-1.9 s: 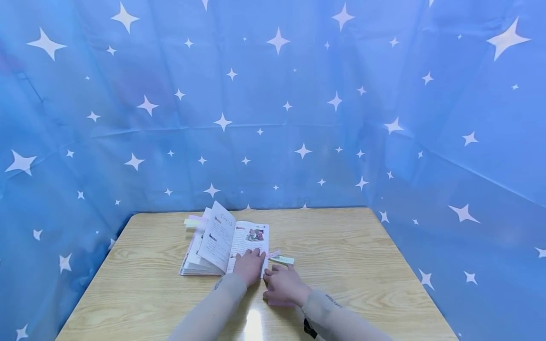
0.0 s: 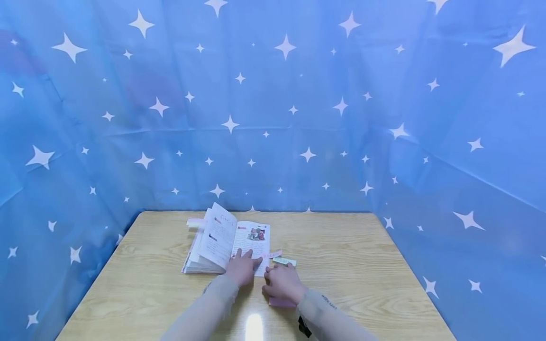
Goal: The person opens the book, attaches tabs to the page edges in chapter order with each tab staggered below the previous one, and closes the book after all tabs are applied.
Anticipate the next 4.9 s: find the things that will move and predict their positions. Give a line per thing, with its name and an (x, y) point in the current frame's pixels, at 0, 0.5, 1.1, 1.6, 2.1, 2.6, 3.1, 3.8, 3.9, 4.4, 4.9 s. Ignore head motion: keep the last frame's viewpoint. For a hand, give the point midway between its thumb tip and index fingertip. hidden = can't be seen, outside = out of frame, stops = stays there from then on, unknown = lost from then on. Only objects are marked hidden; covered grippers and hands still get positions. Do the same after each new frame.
left hand: (263, 265) (263, 264) (265, 263) (263, 262) (262, 261) (257, 261) (256, 258) (253, 250) (252, 249) (237, 241) (233, 253)

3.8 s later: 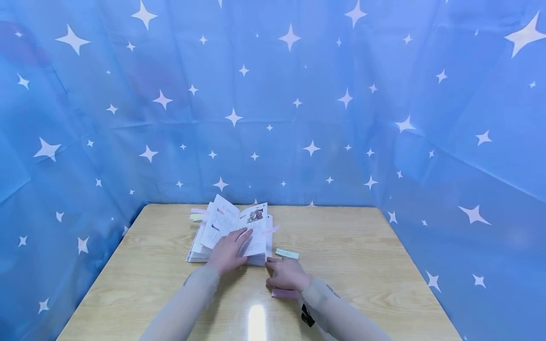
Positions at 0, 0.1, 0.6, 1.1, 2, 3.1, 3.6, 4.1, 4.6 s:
left hand: (256, 244) (255, 242) (240, 235) (236, 247) (243, 247) (238, 240) (234, 239) (235, 243) (236, 247)
right hand: (272, 274) (273, 276) (271, 275) (273, 277) (274, 279) (254, 270) (254, 270) (251, 266) (240, 247)

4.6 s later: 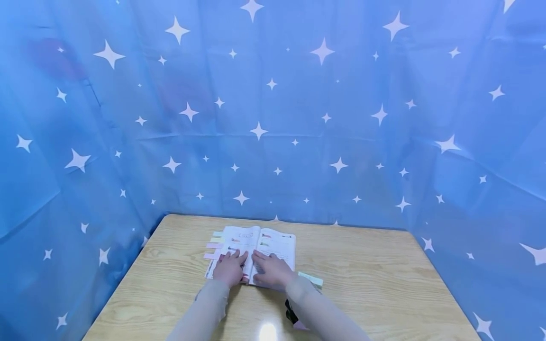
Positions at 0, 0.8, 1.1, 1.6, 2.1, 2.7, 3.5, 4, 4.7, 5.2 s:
right hand: (260, 267) (259, 262) (259, 259) (259, 250) (260, 242) (264, 241) (259, 259) (255, 270) (248, 298) (261, 297)

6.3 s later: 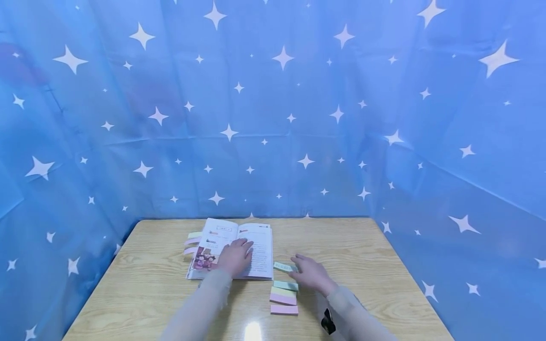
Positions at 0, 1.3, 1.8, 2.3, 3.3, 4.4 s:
green sticky tab pad: (284, 267) (290, 268) (287, 254) (281, 248) stops
left hand: (258, 249) (288, 270) (285, 257) (278, 251) stops
right hand: (296, 267) (309, 270) (307, 256) (298, 246) (293, 244) (293, 247)

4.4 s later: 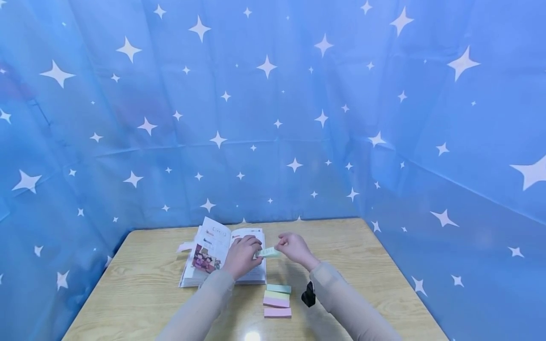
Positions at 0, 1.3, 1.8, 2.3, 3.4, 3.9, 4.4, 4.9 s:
green sticky tab pad: (269, 253) (265, 254) (265, 255) (276, 290) (279, 323) stops
single green sticky tab: (270, 250) (268, 248) (280, 241) (284, 241) (284, 247) (278, 254) (273, 259) (269, 264)
left hand: (269, 255) (263, 255) (264, 258) (275, 292) (279, 327) (279, 329) (274, 289) (261, 269)
right hand: (283, 249) (284, 245) (297, 240) (301, 240) (304, 248) (299, 254) (292, 258) (284, 264)

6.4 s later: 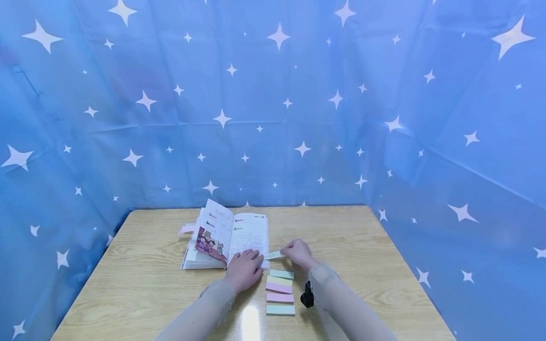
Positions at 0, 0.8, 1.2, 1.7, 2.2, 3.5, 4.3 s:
left hand: (270, 263) (270, 265) (269, 264) (269, 264) (270, 262) (255, 261) (225, 267)
right hand: (290, 255) (291, 256) (286, 256) (272, 276) (271, 278) (254, 273) (235, 269)

